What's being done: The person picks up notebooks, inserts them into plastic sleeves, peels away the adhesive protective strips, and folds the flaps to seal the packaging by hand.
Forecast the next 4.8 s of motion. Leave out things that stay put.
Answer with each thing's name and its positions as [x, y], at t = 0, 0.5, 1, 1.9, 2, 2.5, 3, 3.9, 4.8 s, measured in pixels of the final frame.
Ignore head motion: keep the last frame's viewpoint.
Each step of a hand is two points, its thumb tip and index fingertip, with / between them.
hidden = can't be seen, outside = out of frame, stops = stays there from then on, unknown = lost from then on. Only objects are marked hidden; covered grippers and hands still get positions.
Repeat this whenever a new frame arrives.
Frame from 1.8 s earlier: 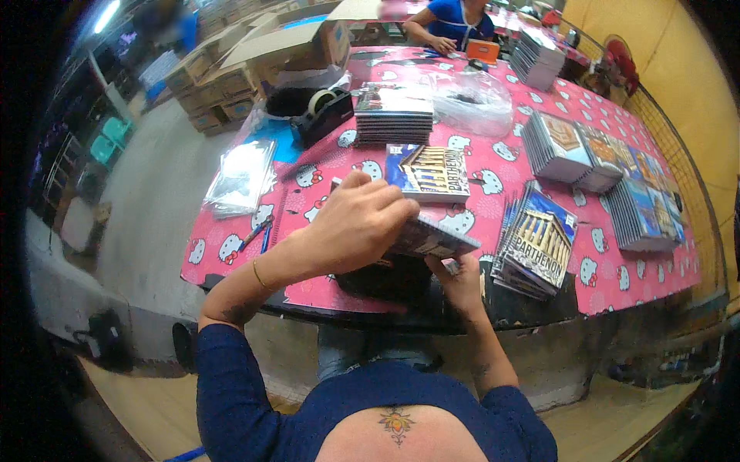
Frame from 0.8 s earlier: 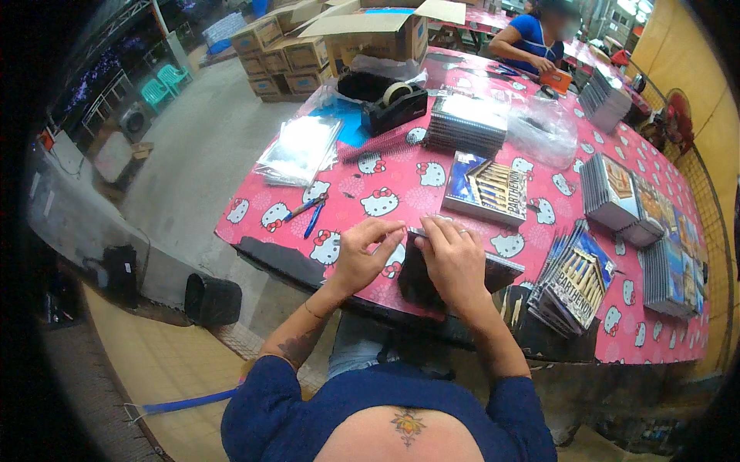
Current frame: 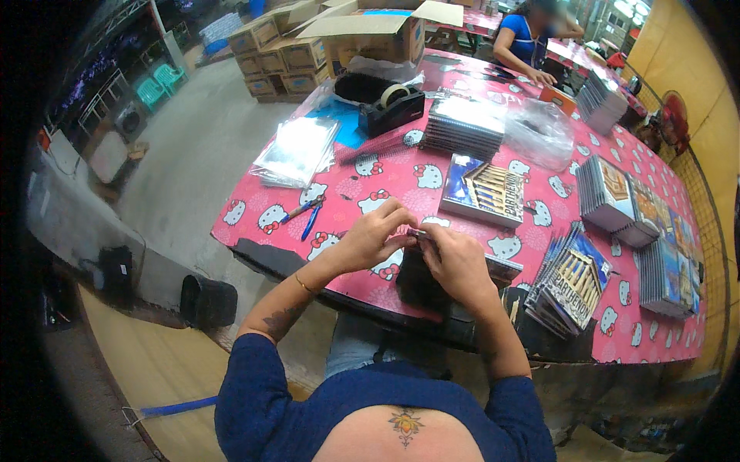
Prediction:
Parthenon cover notebook: [481, 267] [482, 268] [482, 264] [480, 264] [477, 265] [449, 259] [453, 262] [443, 259] [442, 254]
thin black spiral coil: [399, 234] [400, 235] [388, 230] [382, 232] [380, 233] [375, 224] [382, 224] [405, 240] [411, 236]
left hand: [412, 237]/[414, 224] [413, 235]/[407, 226] [405, 236]/[407, 227] [399, 237]/[397, 227] [401, 237]/[399, 226] [426, 271]/[413, 225] [430, 284]/[433, 239] [419, 272]/[411, 245] [430, 256]/[422, 221]
right hand: [424, 240]/[427, 235] [427, 240]/[427, 236] [427, 238]/[426, 233] [416, 239]/[416, 229] [423, 242]/[422, 227] [441, 246]/[436, 235] [462, 255]/[459, 242] [460, 259]/[456, 246] [457, 258]/[455, 242]

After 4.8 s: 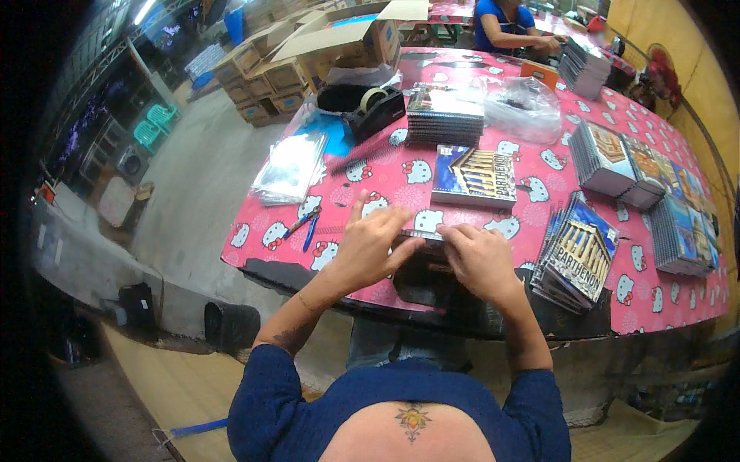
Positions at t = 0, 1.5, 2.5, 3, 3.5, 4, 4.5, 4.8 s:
thin black spiral coil: [399, 232] [392, 231] [390, 231] [402, 227] [408, 226] [417, 228] [420, 227] [422, 233]
left hand: [421, 249]/[408, 216] [442, 292]/[434, 245] [454, 298]/[454, 246] [444, 251]/[442, 231] [457, 273]/[446, 218] [466, 273]/[459, 219] [473, 290]/[471, 237] [471, 254]/[474, 239]
right hand: [447, 246]/[443, 231] [455, 248]/[454, 239] [464, 258]/[473, 244] [464, 260]/[468, 247] [464, 259]/[471, 247] [467, 263]/[465, 249] [467, 265]/[466, 249] [474, 264]/[472, 248]

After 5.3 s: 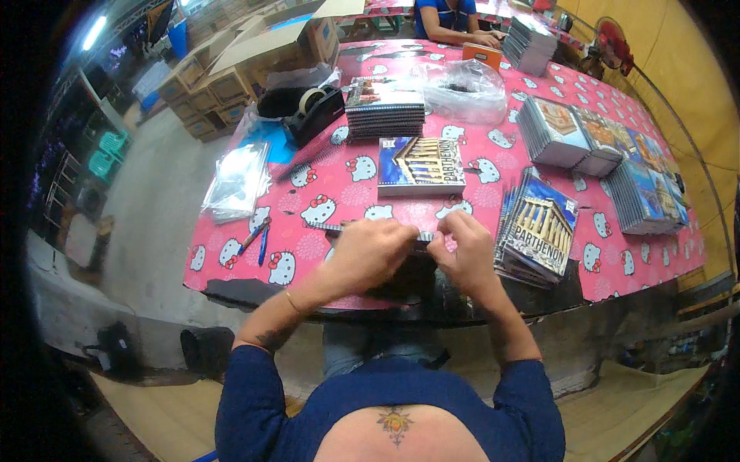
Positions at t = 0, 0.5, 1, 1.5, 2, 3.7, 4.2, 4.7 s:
Parthenon cover notebook: [391, 241] [560, 207] [543, 226] stops
Parthenon cover notebook: [421, 162] [423, 161] [420, 159] [417, 159] [429, 160] [410, 244] [433, 246] [431, 248]
thin black spiral coil: hidden hidden hidden hidden hidden [315, 189] [332, 209] [332, 227]
left hand: [412, 245]/[412, 228] [402, 188]/[409, 176] [392, 179]/[398, 173] [395, 172]/[397, 167] [392, 146]/[401, 137] [321, 191]/[319, 181] [322, 204]/[318, 187] [341, 247]/[340, 235]
right hand: [437, 237]/[446, 224] [573, 229]/[584, 212] [459, 201]/[473, 176] [460, 190]/[463, 174] [464, 181]/[475, 159] [451, 248]/[470, 209] [365, 240]/[361, 231] [359, 240]/[361, 233]

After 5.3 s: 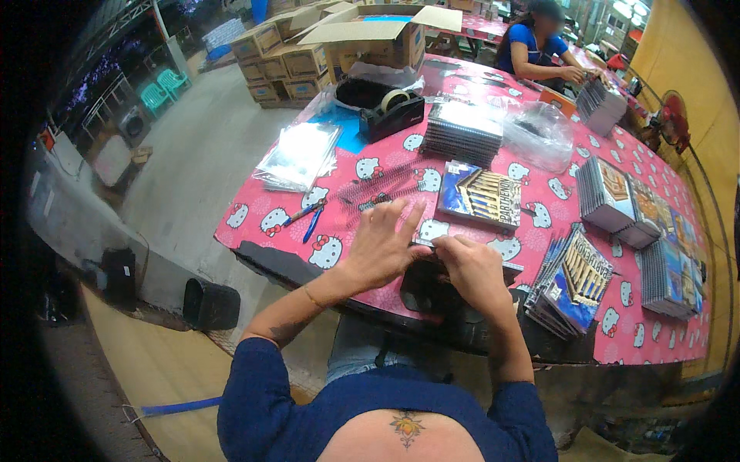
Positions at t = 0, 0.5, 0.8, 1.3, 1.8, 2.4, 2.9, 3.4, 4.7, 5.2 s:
Parthenon cover notebook: [474, 268] [461, 262] [458, 256] [463, 262] [457, 258] [441, 257] [439, 251] [443, 250] [584, 272] [580, 279]
Parthenon cover notebook: [480, 194] [480, 194] [480, 194] [480, 194] [480, 194] [480, 194] [480, 194] [480, 194] [482, 192] [503, 260]
thin black spiral coil: [382, 228] [397, 237] [399, 230] [416, 237] [429, 236] [426, 238] [432, 237] [442, 237] hidden hidden
left hand: [426, 254]/[420, 210] [433, 281]/[427, 233] [440, 280]/[441, 232] [450, 271]/[451, 223] [455, 279]/[464, 233] [458, 302]/[474, 257] [469, 307]/[485, 257] [476, 303]/[484, 259] [467, 211]/[472, 204] [495, 238]/[504, 232]
right hand: [440, 250]/[440, 241] [467, 264]/[461, 249] [465, 259]/[461, 245] [469, 265]/[474, 231] [480, 271]/[499, 246] [473, 276]/[472, 262] [472, 276]/[470, 260] [475, 276]/[476, 258] [547, 296]/[579, 274] [491, 284]/[500, 272]

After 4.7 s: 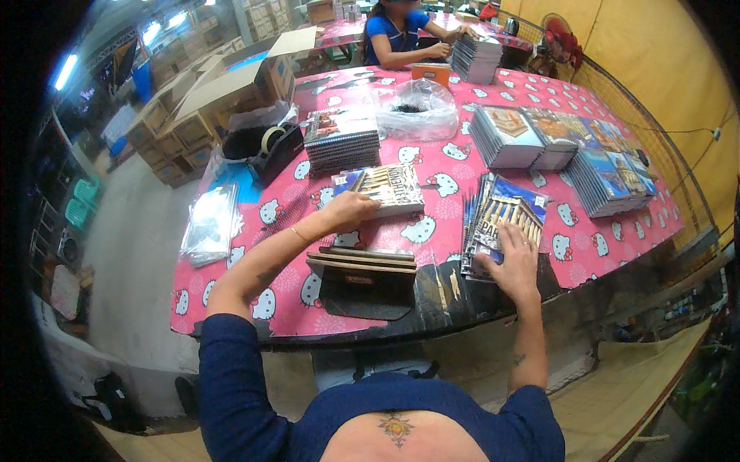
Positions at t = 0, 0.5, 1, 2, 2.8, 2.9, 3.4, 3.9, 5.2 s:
Parthenon cover notebook: [379, 188] [411, 244] [356, 261] [400, 268] [400, 266] [398, 266] [402, 270] [398, 265] [391, 271]
thin black spiral coil: hidden hidden hidden [314, 269] [319, 267] [322, 266] [317, 267] [307, 266] [334, 265]
left hand: [371, 212]/[373, 203] [383, 230]/[389, 221] [315, 259]/[308, 234] [317, 275]/[315, 265] [326, 271]/[319, 265] [327, 270]/[319, 262] [332, 272]/[328, 258] [369, 295]/[338, 257] [388, 278]/[369, 231]
right hand: [480, 254]/[502, 221] [416, 269]/[420, 254] [390, 276]/[402, 247] [339, 271]/[338, 262] [338, 266]/[340, 259] [337, 267]/[340, 261] [342, 267]/[342, 257] [356, 265]/[348, 256] [414, 275]/[415, 234]

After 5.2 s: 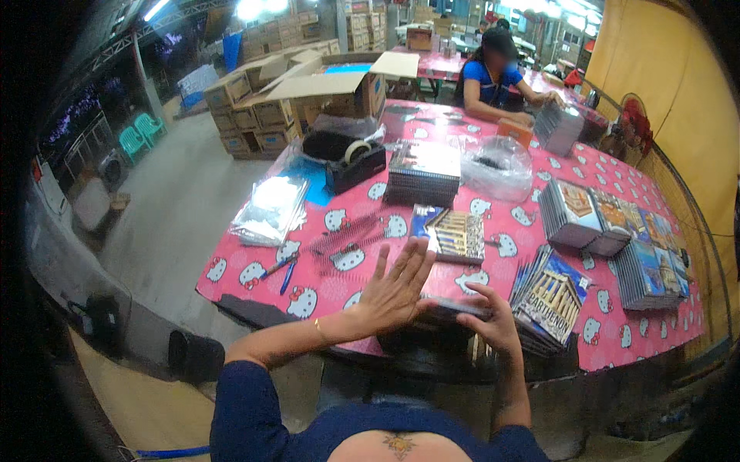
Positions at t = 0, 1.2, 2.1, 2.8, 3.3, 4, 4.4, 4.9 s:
Parthenon cover notebook: [441, 312] [411, 303] [401, 295] [421, 300] [581, 281] [552, 293] stops
thin black spiral coil: [387, 291] [398, 290] [398, 283] [405, 292] hidden hidden hidden hidden
left hand: [432, 318]/[430, 270] [434, 344]/[434, 297] [445, 343]/[448, 296] [438, 309]/[437, 301] [442, 247]/[452, 234] [427, 242]/[430, 238] [430, 240]/[432, 236] [427, 222]/[437, 216]
right hand: [459, 322]/[470, 284] [440, 316]/[444, 308] [445, 314]/[443, 300] [451, 304]/[456, 300] [581, 302]/[605, 283] [474, 273]/[489, 255] [471, 269]/[479, 256] [476, 246]/[494, 224]

